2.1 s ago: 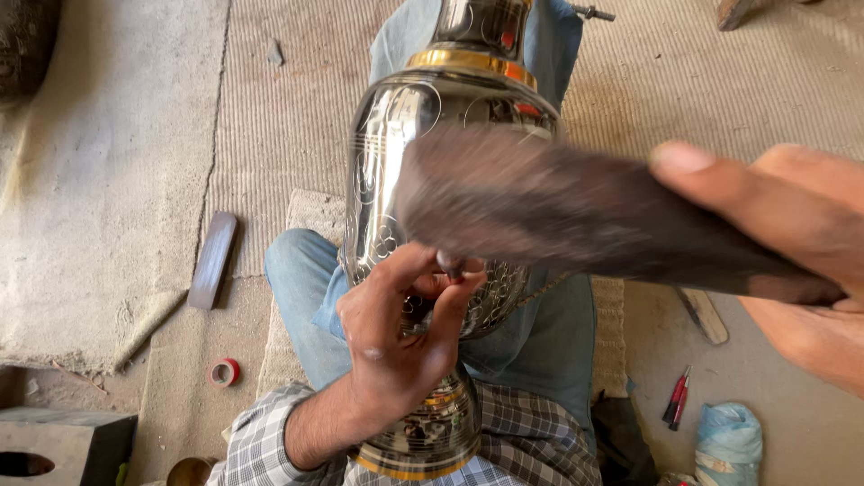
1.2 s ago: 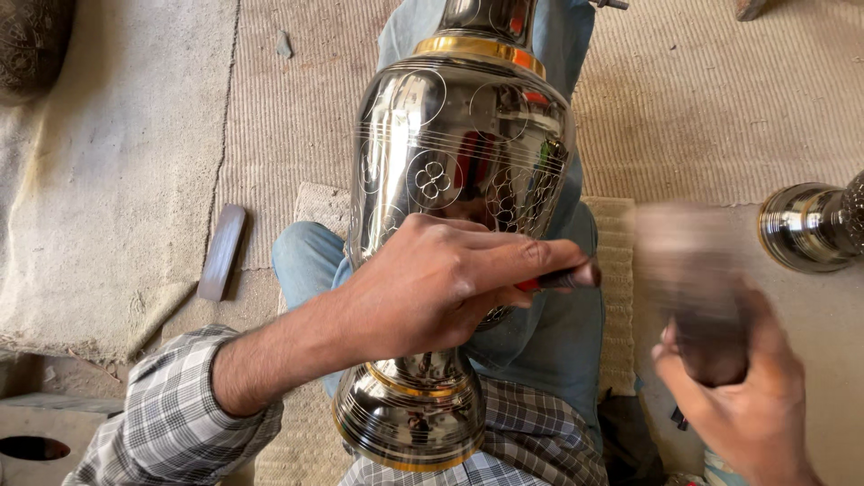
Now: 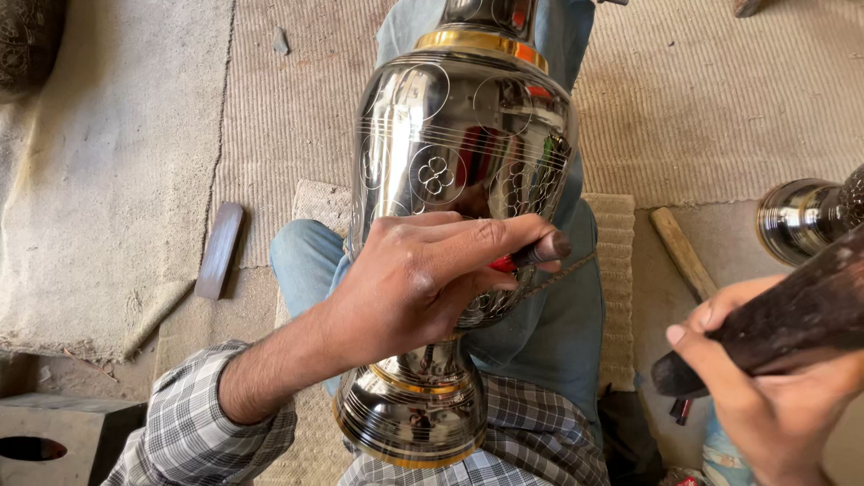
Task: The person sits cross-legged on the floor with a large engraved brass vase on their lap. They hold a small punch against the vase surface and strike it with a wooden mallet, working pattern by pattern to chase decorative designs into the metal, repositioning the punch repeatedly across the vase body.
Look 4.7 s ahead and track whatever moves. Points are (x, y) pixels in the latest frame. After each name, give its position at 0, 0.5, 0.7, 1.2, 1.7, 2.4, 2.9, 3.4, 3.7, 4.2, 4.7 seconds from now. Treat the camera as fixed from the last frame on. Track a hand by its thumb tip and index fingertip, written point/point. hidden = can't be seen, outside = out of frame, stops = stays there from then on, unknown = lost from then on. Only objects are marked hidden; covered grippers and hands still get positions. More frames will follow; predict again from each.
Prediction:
dark wooden mallet: (790, 317) (607, 241) (620, 194) (591, 241) (633, 248) (671, 283) (766, 365) (717, 354) (651, 376) (689, 415) (698, 441)
small metal punch with red grip: (524, 257) (466, 266) (447, 265) (460, 268) (473, 271) (540, 285) (550, 295) (554, 323) (554, 344) (571, 313) (548, 330)
left hand: (503, 282)/(542, 219) (473, 263)/(474, 219) (457, 269)/(452, 246) (453, 283)/(418, 263) (480, 279)/(482, 242) (509, 297)/(559, 253) (522, 313)/(592, 279) (522, 330)/(598, 314) (525, 351)/(599, 350) (547, 327)/(614, 308) (517, 339)/(595, 340)
right hand: (680, 333)/(723, 314) (713, 279)/(684, 181) (745, 274)/(681, 181) (756, 271)/(654, 202) (733, 289)/(699, 198) (704, 346)/(738, 275) (659, 368)/(750, 338) (622, 362)/(673, 349) (606, 363)/(637, 366) (589, 358)/(641, 347) (600, 385)/(640, 378)

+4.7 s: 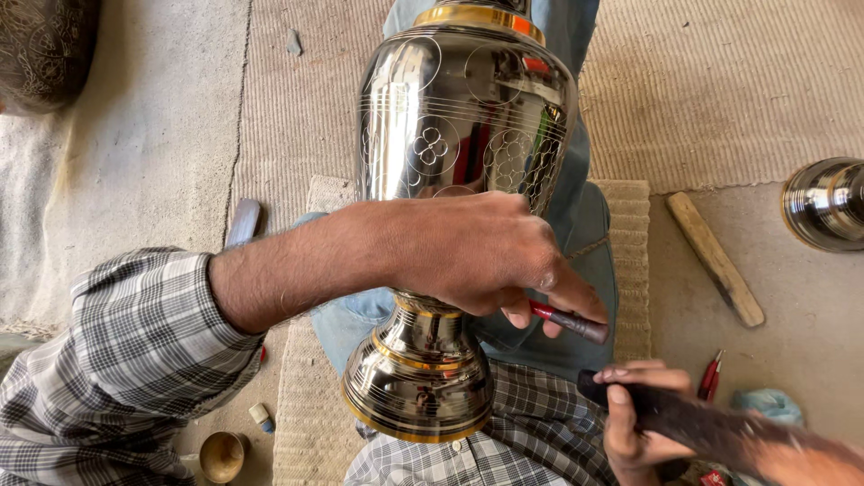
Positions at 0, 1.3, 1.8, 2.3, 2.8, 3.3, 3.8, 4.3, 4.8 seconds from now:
dark wooden mallet: (722, 435) (700, 318) (711, 240) (643, 260) (695, 354) (722, 429) (724, 387) (699, 356) (636, 307)
small metal punch with red grip: (559, 317) (513, 239) (446, 262) (498, 264) (549, 311) (540, 329) (551, 311) (551, 305) (484, 249)
left hand: (527, 326)/(608, 326) (506, 256)/(530, 217) (466, 262)/(443, 240) (484, 278)/(502, 244) (518, 307)/(579, 301) (509, 337)/(574, 332) (527, 323)/(589, 313) (522, 293)/(582, 292) (487, 267)/(496, 224)
right hand: (618, 378)/(659, 370) (605, 345)/(675, 322) (704, 318)/(784, 250) (711, 338)/(727, 256) (618, 360)/(644, 351) (609, 362)/(646, 365) (604, 362)/(696, 369) (599, 351)/(663, 345) (623, 345)/(679, 303)

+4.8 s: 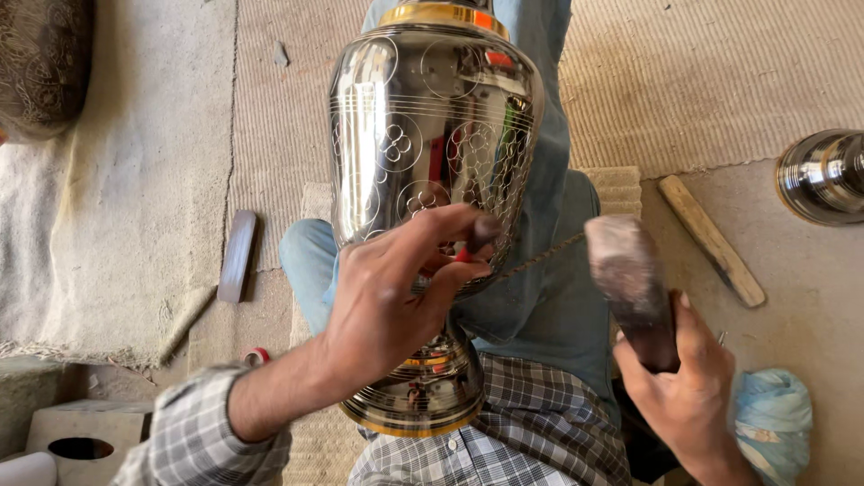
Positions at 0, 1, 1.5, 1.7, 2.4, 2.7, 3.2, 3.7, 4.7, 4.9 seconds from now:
dark wooden mallet: (635, 294) (683, 303) (683, 335) (734, 385) (722, 382) (699, 380) (653, 315) (640, 309) (622, 248) (751, 214)
small metal punch with red grip: (473, 244) (533, 276) (536, 296) (545, 306) (545, 310) (539, 313) (546, 288) (545, 280) (453, 251) (447, 272)
left hand: (478, 262)/(482, 219) (487, 280)/(545, 250) (500, 281)/(565, 279) (514, 313)/(572, 300) (516, 324)/(580, 312) (515, 325)/(570, 313) (524, 302)/(578, 284) (504, 269)/(560, 267) (462, 262)/(449, 232) (457, 265)/(443, 255)
right hand: (624, 333)/(676, 287) (670, 344)/(743, 303) (614, 353)/(649, 337) (613, 357)/(641, 357) (597, 356)/(687, 348) (586, 345)/(635, 337) (586, 341)/(653, 316) (599, 345)/(633, 333) (680, 309)/(704, 219) (693, 324)/(705, 223)

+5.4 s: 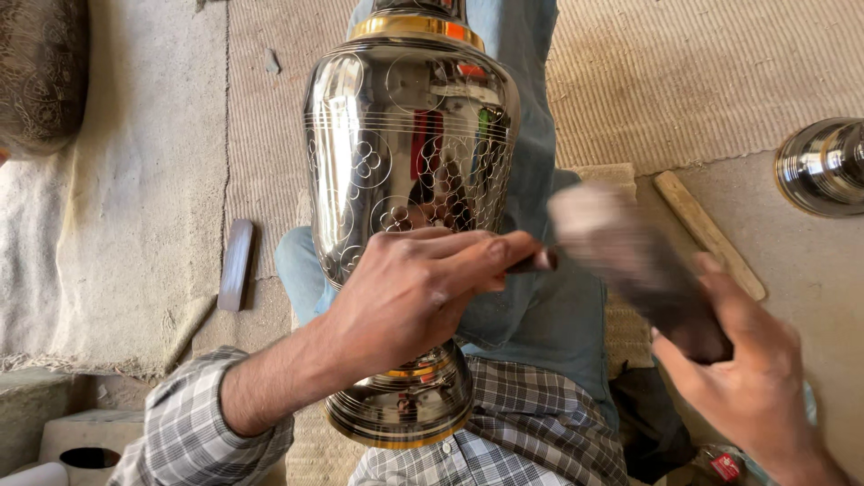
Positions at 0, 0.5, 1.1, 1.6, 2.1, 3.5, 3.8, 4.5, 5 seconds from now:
dark wooden mallet: (641, 274) (695, 330) (648, 326) (713, 362) (620, 295) (592, 263) (565, 295) (817, 242) (661, 335)
small metal punch with red grip: (524, 263) (538, 284) (538, 263) (540, 303) (540, 271) (409, 282) (433, 279) (493, 272) (502, 247)
left hand: (486, 272)/(530, 241) (513, 304)/(572, 275) (512, 279)/(554, 251) (517, 319)/(573, 306) (482, 268)/(543, 251) (439, 280)/(401, 266) (437, 285)/(406, 274) (474, 287)/(494, 254) (495, 273)/(518, 227)
right hand: (661, 335)/(709, 265) (607, 359)/(682, 324) (591, 363)/(646, 326) (594, 368)/(679, 348) (611, 337)/(652, 301) (716, 291)/(656, 220) (719, 301)/(623, 245) (712, 312)/(736, 235) (577, 334)/(607, 319)

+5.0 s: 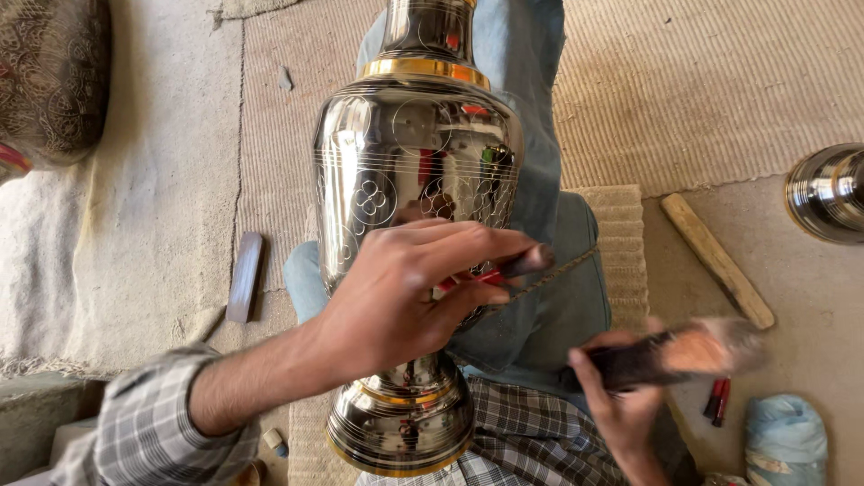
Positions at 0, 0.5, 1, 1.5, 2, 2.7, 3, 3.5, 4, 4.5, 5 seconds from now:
dark wooden mallet: (668, 358) (741, 392) (648, 374) (612, 386) (602, 377) (711, 270) (607, 264) (795, 282) (686, 362) (658, 364) (647, 341)
small metal punch with red grip: (506, 270) (536, 308) (537, 339) (541, 346) (540, 354) (527, 276) (466, 278) (521, 275) (549, 318) (552, 310) (547, 310)
left hand: (499, 295)/(522, 251) (510, 331)/(583, 296) (504, 348)/(572, 346) (511, 348)/(568, 353) (504, 361)/(574, 370) (492, 292)/(538, 249) (471, 292)/(472, 238) (495, 295)/(533, 241) (519, 334)/(589, 310) (522, 331)/(601, 305) (523, 324)/(588, 307)
right hand: (583, 353)/(613, 339) (620, 392)/(648, 383) (577, 383)/(625, 371) (562, 382)/(621, 364) (581, 383)/(633, 373) (636, 338)/(675, 294) (682, 313)/(683, 222) (693, 324)/(723, 308) (605, 374)/(643, 345) (610, 380)/(684, 358) (619, 351)/(691, 331)

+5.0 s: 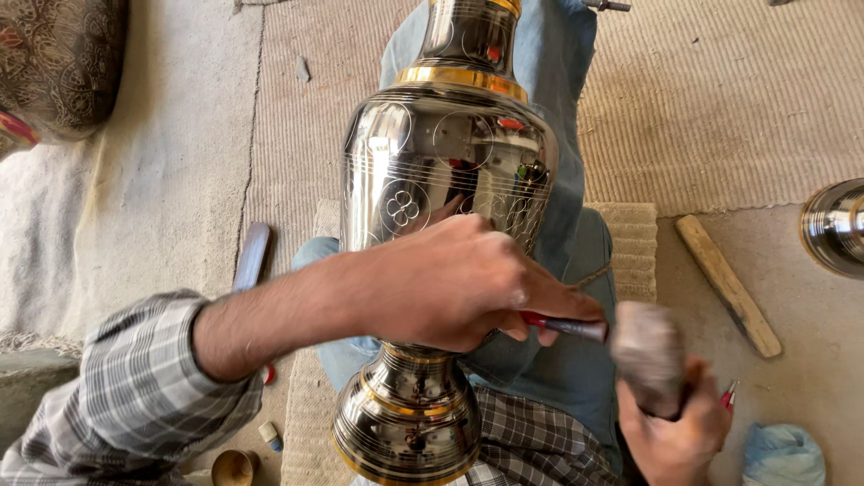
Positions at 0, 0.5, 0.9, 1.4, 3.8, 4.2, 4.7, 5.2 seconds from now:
dark wooden mallet: (649, 359) (647, 258) (619, 282) (629, 251) (604, 273) (658, 318) (760, 396) (674, 261)
small metal punch with red grip: (558, 324) (501, 274) (488, 281) (474, 288) (467, 298) (555, 289) (561, 328) (512, 274)
left hand: (532, 337)/(600, 325) (487, 292)/(497, 260) (476, 291)/(463, 258) (469, 302)/(475, 281) (475, 288)/(461, 266) (522, 306)/(572, 266) (532, 338)/(606, 322) (492, 295)/(516, 242)
right hand: (620, 367)/(695, 353) (705, 314)/(733, 232) (770, 324)/(686, 236) (749, 308)/(717, 240) (742, 280)/(661, 230) (615, 366)/(663, 310) (649, 388)/(682, 376) (696, 320)/(721, 232)

